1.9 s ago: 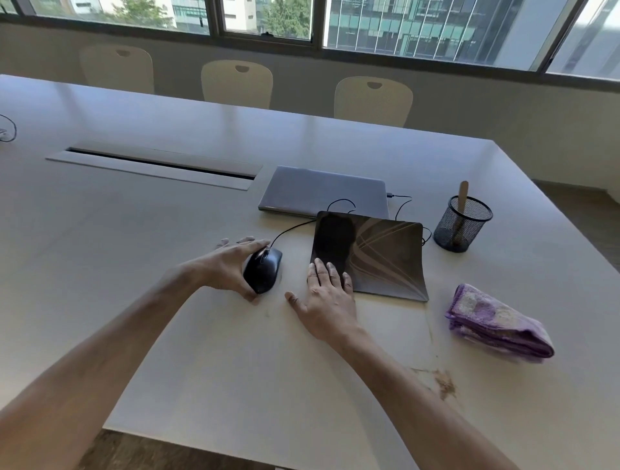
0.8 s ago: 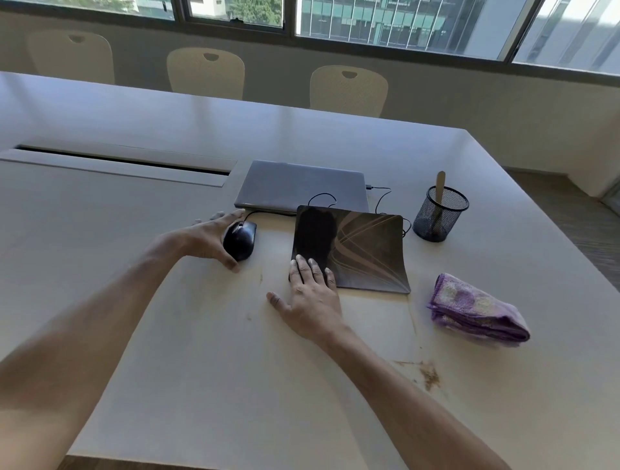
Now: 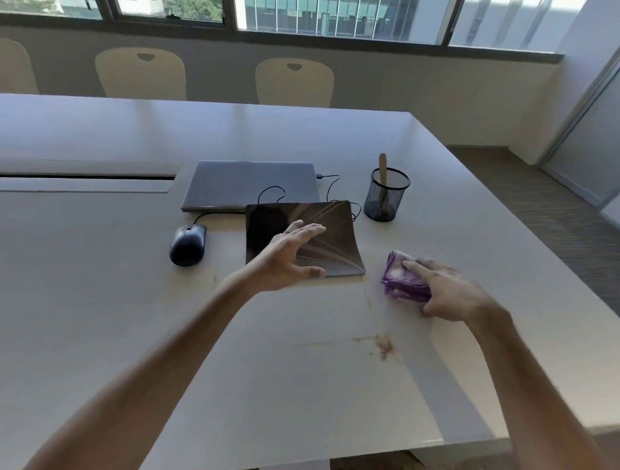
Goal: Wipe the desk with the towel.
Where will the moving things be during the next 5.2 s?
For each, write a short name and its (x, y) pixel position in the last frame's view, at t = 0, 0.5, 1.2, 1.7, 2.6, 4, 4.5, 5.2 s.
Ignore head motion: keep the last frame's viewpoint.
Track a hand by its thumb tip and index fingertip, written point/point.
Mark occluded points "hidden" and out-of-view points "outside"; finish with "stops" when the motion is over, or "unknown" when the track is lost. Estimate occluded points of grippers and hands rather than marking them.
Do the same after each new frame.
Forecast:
purple and white towel: (418, 281) (421, 271) (358, 226) (260, 262) (236, 288) (270, 323) (369, 298) (424, 302)
left hand: (325, 273)/(326, 227) (404, 273)/(395, 225) (346, 219)/(353, 233) (220, 216)/(263, 239) (177, 295)/(170, 265) (176, 294)/(168, 264) (178, 292)/(171, 264) (246, 306)/(239, 276)
right hand: (418, 305)/(404, 259) (433, 238)/(439, 251) (337, 225)/(380, 190) (253, 259)/(244, 236) (213, 300)/(205, 272) (247, 345)/(219, 332) (340, 283)/(325, 280) (404, 301)/(394, 270)

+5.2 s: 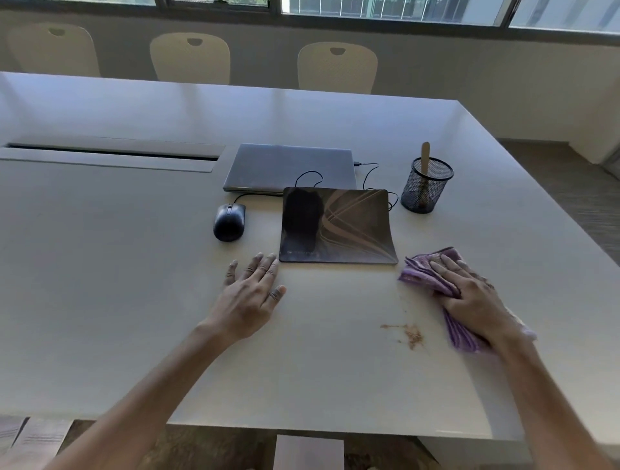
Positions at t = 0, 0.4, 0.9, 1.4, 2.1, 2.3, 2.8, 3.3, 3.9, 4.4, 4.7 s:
purple and white towel: (459, 297) (428, 318) (425, 306) (362, 339) (357, 334) (356, 335) (358, 361) (335, 453) (340, 312) (332, 403) (333, 455)
right hand: (437, 295)/(430, 262) (402, 313)/(388, 276) (406, 295)/(391, 264) (345, 348)/(318, 321) (335, 336)/(317, 311) (337, 344)/(318, 310) (338, 362)/(316, 340) (312, 457)/(287, 436) (325, 318)/(304, 297) (317, 420)/(287, 402) (319, 466)/(293, 447)

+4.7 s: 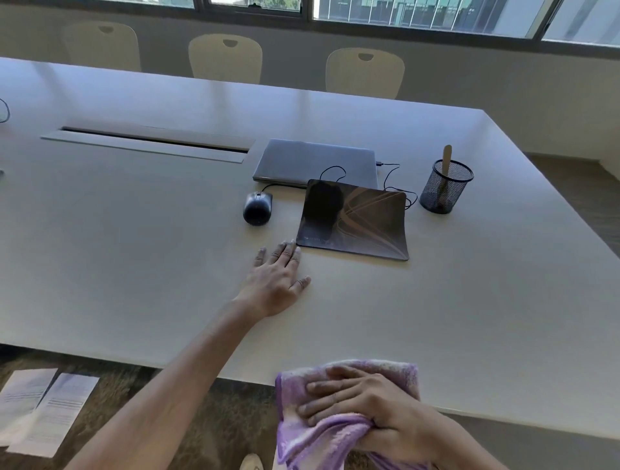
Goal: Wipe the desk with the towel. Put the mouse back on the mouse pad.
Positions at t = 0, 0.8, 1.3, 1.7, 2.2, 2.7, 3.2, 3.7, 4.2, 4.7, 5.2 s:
purple and white towel: (345, 413) (351, 402) (402, 443) (436, 345) (421, 312) (463, 292) (469, 268) (468, 275) (461, 271) (469, 271) (469, 271)
left hand: (305, 274)/(295, 243) (305, 274)/(296, 244) (308, 270)/(296, 239) (367, 267)/(382, 285) (387, 272)/(403, 276) (436, 291)/(437, 224) (451, 278)/(443, 222) (467, 270)/(454, 226) (439, 251)/(421, 227) (326, 207)/(315, 195) (310, 208)/(310, 204)
right hand: (333, 419)/(309, 403) (335, 390)/(322, 386) (435, 445)/(416, 405) (457, 309)/(436, 309) (456, 296)/(445, 278) (488, 273)/(494, 262) (493, 258)/(488, 246) (471, 259)/(469, 249) (448, 251)/(451, 236) (399, 224)/(406, 214) (401, 220)/(407, 222)

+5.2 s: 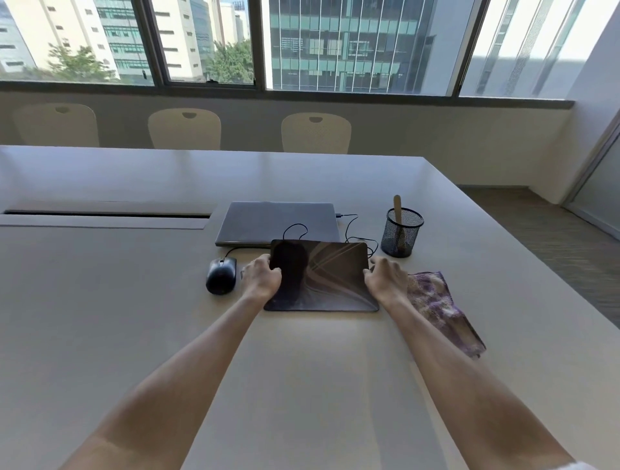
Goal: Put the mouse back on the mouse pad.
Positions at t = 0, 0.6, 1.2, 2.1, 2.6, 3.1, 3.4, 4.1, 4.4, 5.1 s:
black wired mouse: (221, 276) (221, 276) (221, 276) (221, 276) (221, 276) (221, 276) (221, 276) (220, 276) (216, 276) (239, 267)
dark patterned mouse pad: (320, 276) (319, 276) (322, 291) (326, 333) stops
left hand: (275, 269)/(275, 264) (263, 266)/(271, 255) (268, 274)/(274, 263) (264, 318)/(256, 300) (260, 320)/(255, 299) (243, 310)/(240, 295) (234, 317)/(224, 310) (239, 316)/(207, 294) stops
right hand: (365, 270)/(371, 271) (365, 270)/(363, 267) (368, 273)/(370, 264) (380, 314)/(380, 310) (378, 318)/(380, 313) (359, 304)/(367, 302) (309, 294)/(319, 285) (211, 276)/(237, 270) (199, 275)/(218, 275) (228, 272)/(247, 274)

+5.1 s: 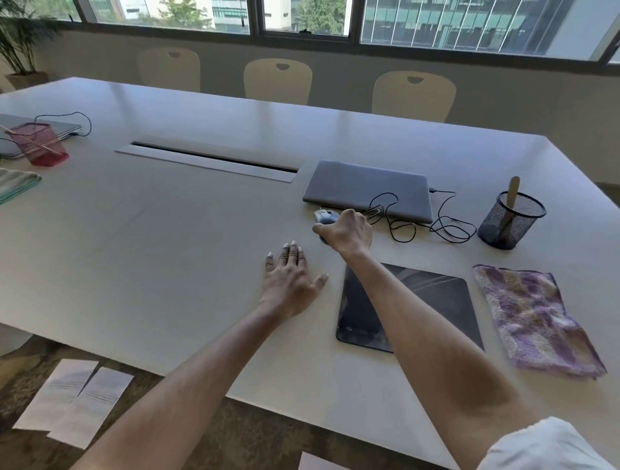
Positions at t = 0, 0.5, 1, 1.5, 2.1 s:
black wired mouse: (328, 225) (404, 256) (411, 291) (410, 297) (413, 303)
right hand: (318, 228)/(336, 233) (390, 261)/(413, 263) (393, 298)/(425, 297) (391, 298)/(424, 303) (432, 262)/(470, 261)

